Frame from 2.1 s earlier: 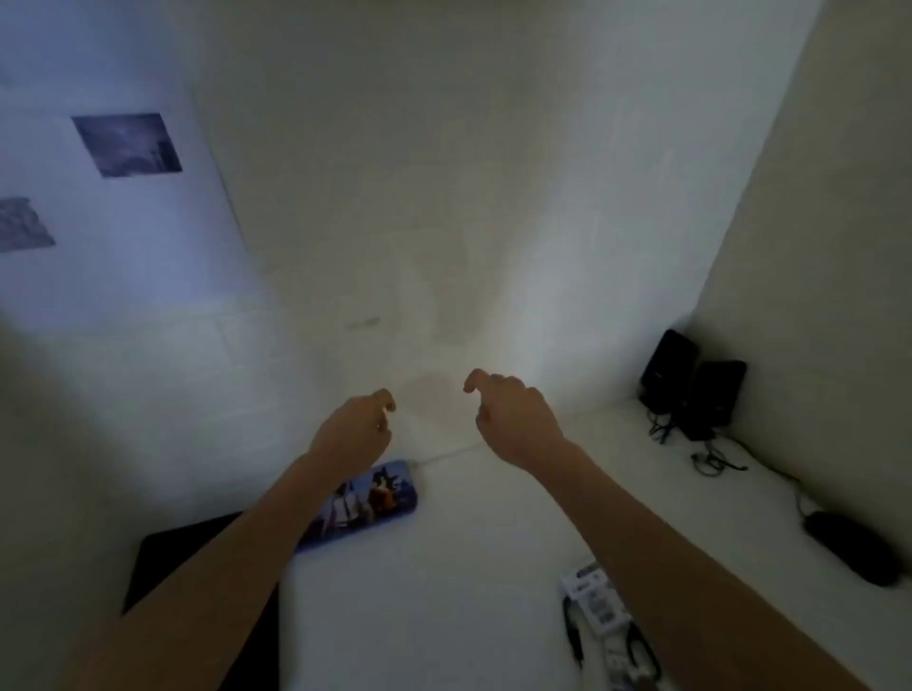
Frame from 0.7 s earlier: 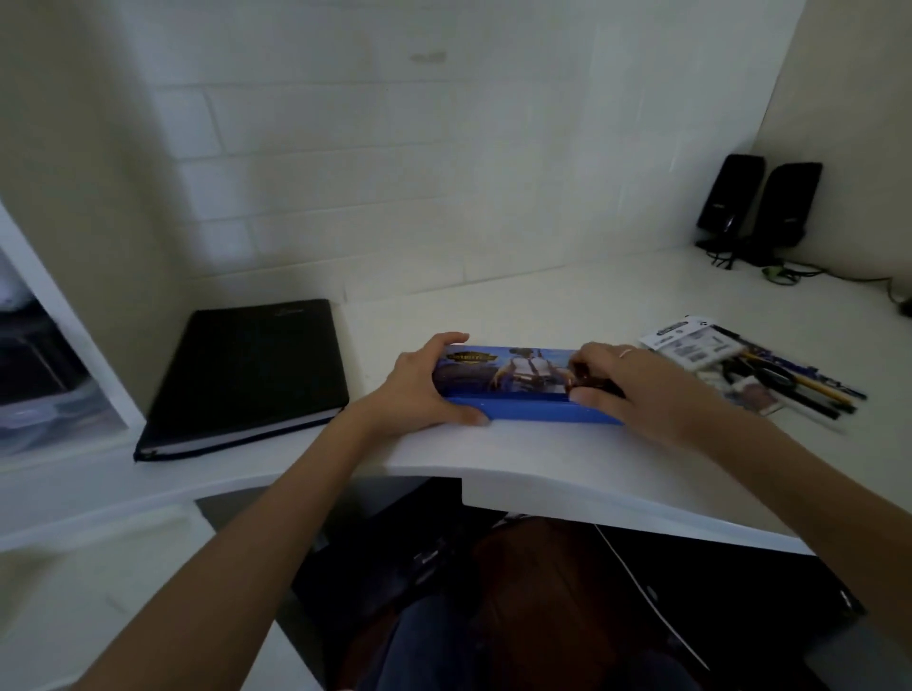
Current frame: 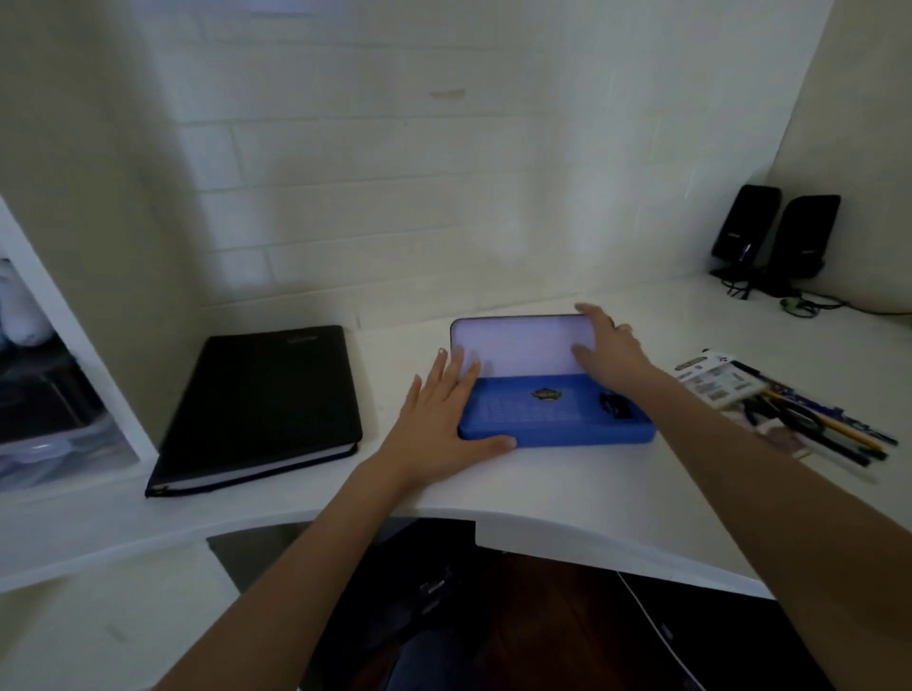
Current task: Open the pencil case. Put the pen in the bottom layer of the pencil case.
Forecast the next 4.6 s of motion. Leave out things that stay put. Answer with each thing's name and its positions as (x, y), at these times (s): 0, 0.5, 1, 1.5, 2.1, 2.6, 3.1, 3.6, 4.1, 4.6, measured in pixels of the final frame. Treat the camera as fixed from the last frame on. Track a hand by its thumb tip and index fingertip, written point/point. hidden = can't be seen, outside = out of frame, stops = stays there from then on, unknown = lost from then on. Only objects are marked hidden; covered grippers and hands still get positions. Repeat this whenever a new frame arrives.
blue hinged pencil case: (549, 388) (524, 363) (496, 360) (482, 343) stops
blue inner tray: (556, 403) (539, 386) (530, 352) (567, 435) (602, 434) (619, 430) (618, 430) (617, 429) (611, 426) (631, 447)
white pencil: hidden hidden hidden hidden (836, 456) (836, 456) (806, 429) (777, 402) (749, 376) (631, 416)
white packet with barcode: (717, 380) (717, 380) (717, 380) (717, 380) (717, 380) (717, 380) (717, 380) (717, 380) (670, 356) (612, 348)
left hand: (512, 435)/(481, 352) (512, 418)/(461, 351) (505, 405)/(440, 337) (467, 374)/(448, 334) (542, 425)/(555, 389) (575, 396)/(584, 390) (580, 397)/(586, 391) (581, 397)/(585, 391) (573, 393)/(581, 389) (612, 398)/(613, 392)
right hand: (576, 343)/(580, 307) (554, 409)/(540, 400) (558, 390)/(565, 386) (580, 455)/(567, 456) (703, 416)/(686, 390) (696, 393)/(682, 386) (756, 390)/(744, 379) (772, 398)/(760, 390) (768, 376)/(764, 376) (648, 417)/(627, 408)

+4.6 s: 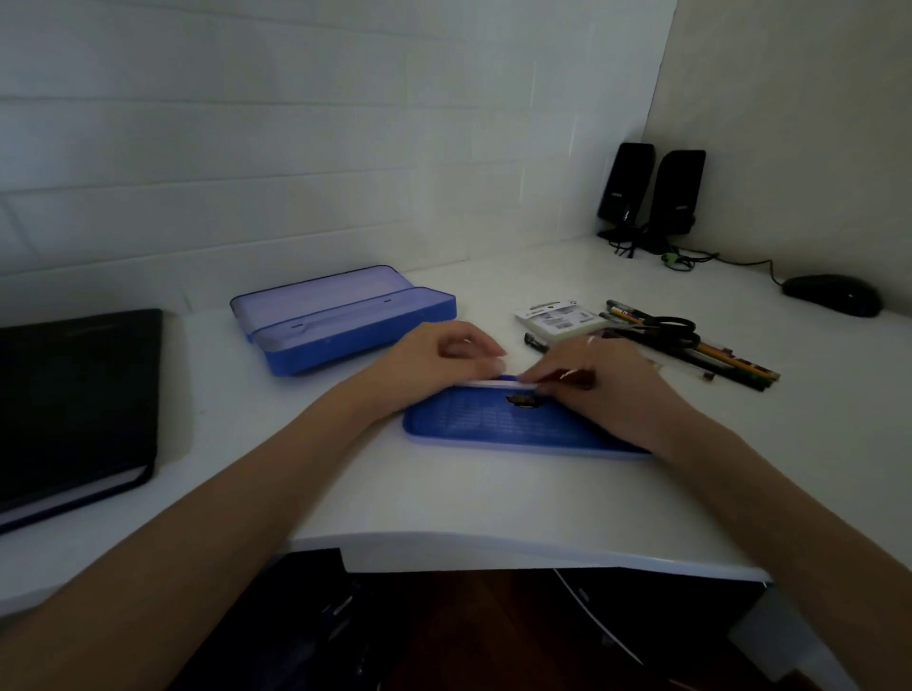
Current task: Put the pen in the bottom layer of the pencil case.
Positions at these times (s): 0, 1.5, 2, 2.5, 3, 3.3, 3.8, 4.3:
blue patterned pencil: (705, 348) (705, 348) (705, 348) (659, 343) (540, 366) (496, 385) (536, 382) (541, 386)
yellow pencil: (705, 352) (705, 352) (705, 352) (705, 352) (705, 352) (705, 352) (671, 345) (640, 339)
left hand: (501, 365)/(502, 359) (484, 380)/(491, 362) (486, 379)/(494, 362) (482, 383)/(493, 365) (476, 382)/(489, 355) (482, 374)/(493, 345) (477, 389)/(490, 359) (479, 388)/(492, 360)
right hand: (542, 384)/(519, 376) (701, 325)/(696, 334) (663, 330)/(657, 332) (645, 337)/(671, 352) (551, 368)/(543, 365) (508, 392)/(501, 391) (670, 333)/(662, 339) (653, 339)/(656, 341)

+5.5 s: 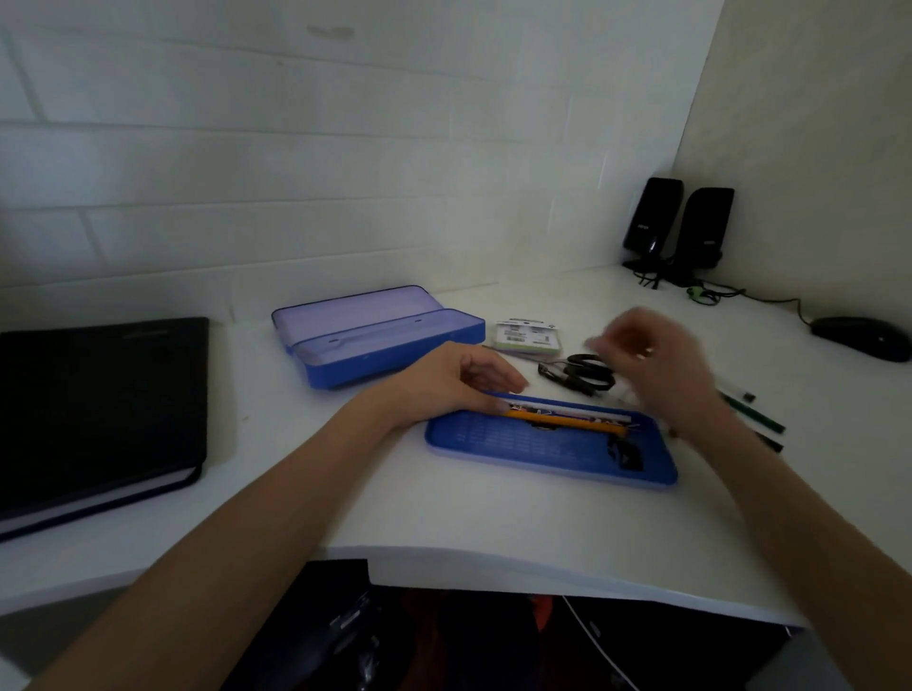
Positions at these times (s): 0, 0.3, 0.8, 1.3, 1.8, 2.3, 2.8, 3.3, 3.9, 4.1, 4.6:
white pencil: (567, 409) (572, 408) (566, 406) (540, 402) (560, 406) (558, 407) (558, 407) (562, 408) (544, 403) (538, 401) (564, 404)
blue patterned pencil: (566, 416) (569, 416) (565, 414) (537, 408) (560, 412) (558, 413) (558, 413) (562, 414) (541, 409) (534, 407) (567, 410)
yellow pencil: (559, 422) (563, 422) (559, 421) (536, 414) (558, 419) (554, 420) (555, 421) (557, 419) (536, 415) (528, 413) (560, 415)
green pencil: (727, 400) (682, 374) (608, 346) (533, 425) (552, 423) (549, 424) (550, 424) (553, 423) (534, 419) (527, 418) (558, 420)
black pencil with silver end: (707, 384) (707, 384) (707, 384) (707, 384) (707, 384) (666, 390) (670, 390) (668, 362) (556, 424) (531, 431) (556, 429)
clear pen with black grip: hidden hidden hidden hidden hidden (649, 379) (649, 379) (649, 379) (659, 373) (662, 371) (671, 365)
left hand: (507, 411)/(520, 384) (510, 409)/(521, 385) (494, 413)/(516, 380) (487, 407)/(517, 381) (496, 419)/(519, 384) (494, 419)/(519, 385) (493, 419)/(519, 384) (498, 419)/(522, 386) (503, 417)/(526, 391) (487, 412)/(531, 386) (512, 414)/(529, 389)
right hand: (584, 344)/(597, 345) (694, 374)/(693, 376) (625, 355)/(618, 346) (548, 427)/(549, 423) (642, 330)/(648, 340) (674, 374)/(667, 375) (671, 372)/(667, 374) (672, 357)/(668, 355) (572, 422)/(546, 406) (560, 437)/(536, 421) (673, 346)/(670, 347)

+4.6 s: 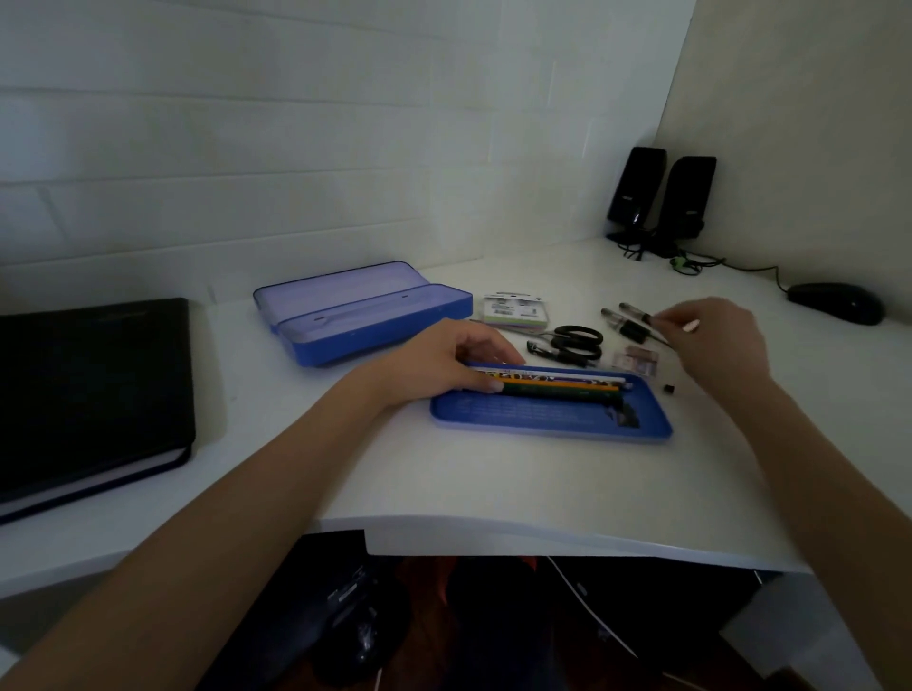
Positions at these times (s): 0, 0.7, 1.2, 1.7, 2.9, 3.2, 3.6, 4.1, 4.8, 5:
blue inner tray: (550, 403) (558, 402) (558, 403) (558, 402) (573, 402) (583, 399) (586, 391) stops
white pencil: (553, 373) (570, 372) (582, 372) (580, 371) (570, 355) stops
blue patterned pencil: (556, 379) (578, 377) (582, 377) (586, 376) (568, 358) stops
yellow pencil: (550, 383) (562, 369) (575, 376) (576, 381) (563, 365) stops
green pencil: (547, 389) (561, 380) (574, 384) (576, 386) (562, 368) stops
black pencil with silver end: (547, 395) (559, 387) (570, 390) (571, 392) (560, 377) stops
clear pen with black grip: (656, 333) (636, 324) (621, 337) (621, 329) (556, 398) (556, 398) (556, 398) (556, 398) (558, 388) (556, 385)
clear pen with black cap: (646, 318) (646, 318) (646, 318) (646, 318) (646, 318) (685, 318) (602, 301) (562, 373) (557, 352) (555, 350)
left hand: (502, 385)/(518, 361) (511, 376)/(520, 356) (510, 382)/(530, 358) (503, 389)/(522, 371) (479, 444)/(531, 350) (495, 430)/(534, 358) (500, 421)/(526, 334) (503, 416)/(527, 336) (525, 381)/(533, 356) (519, 387)/(524, 357)
right hand: (657, 315)/(654, 316) (638, 319)/(631, 316) (623, 334)/(618, 330) (620, 331)/(616, 326) (691, 323)/(702, 320) (696, 330)/(695, 331) (614, 328)/(605, 316) (590, 391)/(578, 381) (612, 364)/(604, 361) (628, 358)/(611, 357)

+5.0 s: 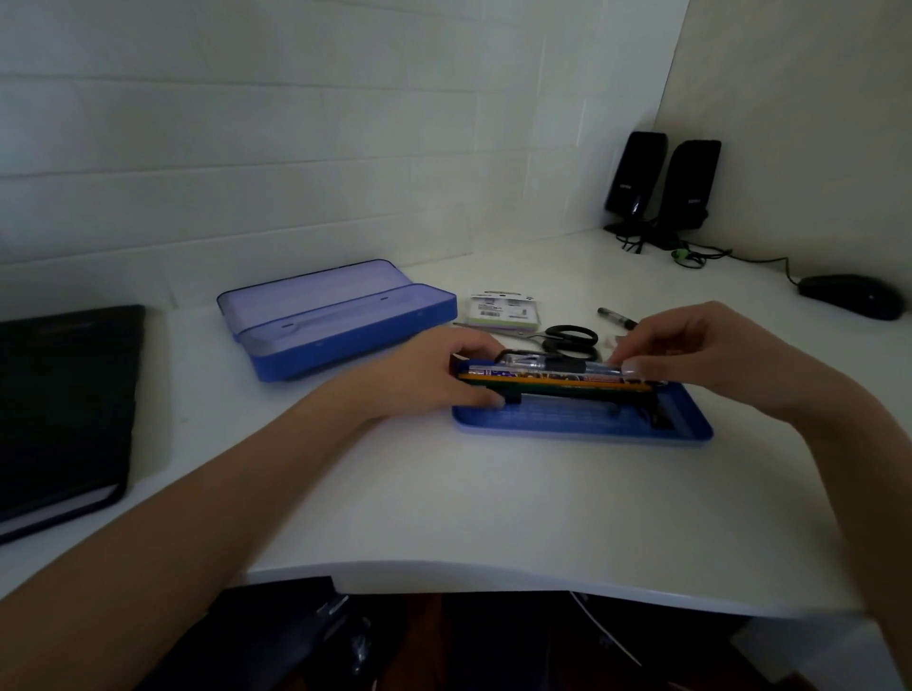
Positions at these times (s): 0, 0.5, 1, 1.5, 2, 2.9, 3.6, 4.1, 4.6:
clear pen with black cap: (542, 365) (531, 401) (538, 398) stops
clear pen with black grip: (631, 325) (631, 325) (657, 336) (567, 407) (556, 418) (546, 417) stops
clear pen with black cap: (599, 371) (599, 371) (599, 371) hidden hidden (591, 366) (549, 393) (546, 419) (542, 420)
left hand: (506, 400)/(512, 365) (509, 382)/(525, 361) (496, 438)/(528, 359) (494, 437)/(515, 342) (496, 437)/(518, 347) (486, 433)/(519, 347) (483, 406)/(513, 343) (489, 367)/(511, 347) (480, 353)/(507, 349)
right hand: (627, 370)/(608, 368) (563, 415)/(567, 411) (670, 337)/(666, 336) (591, 412)/(583, 408) (576, 417)/(588, 412) (644, 374)/(648, 364) (616, 392)/(602, 390) (613, 422)/(644, 421) (600, 408)/(603, 378)

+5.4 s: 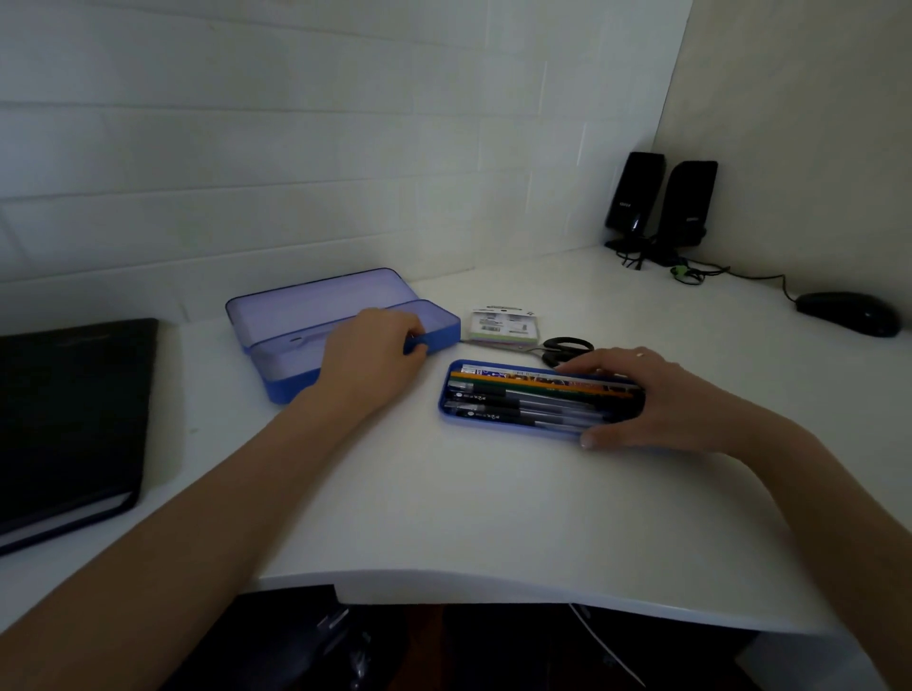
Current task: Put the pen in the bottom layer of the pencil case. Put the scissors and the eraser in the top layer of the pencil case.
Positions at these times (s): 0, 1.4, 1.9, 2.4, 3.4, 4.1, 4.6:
blue hinged pencil case: (342, 329) (445, 363) (459, 367) stops
blue inner tray: (559, 403) (630, 364) stops
yellow pencil: (540, 385) (619, 344) stops
green pencil: (537, 392) (614, 350) stops
clear pen with black grip: (527, 406) (600, 356) stops
clear pen with black cap: (529, 398) (605, 351) stops
clear pen with black grip: (524, 413) (597, 360) stops
clear pen with black cap: (522, 419) (594, 365) stops
black-handled scissors: (549, 349) (549, 349) (549, 349) (600, 306) (449, 398) stops
small wrapped eraser: (624, 362) (624, 362) (624, 362) (624, 362) (624, 362) (659, 338) (585, 314)
left hand: (417, 333)/(417, 337) (509, 411)/(501, 420) (435, 313)/(439, 329) (369, 324)/(360, 292) (351, 309)/(365, 292) stops
right hand: (574, 441)/(554, 366) (681, 340)/(671, 334) (657, 312)/(642, 300) (627, 313)/(635, 312) (468, 383)/(457, 378) (655, 330)/(657, 330) (582, 290)/(563, 296)

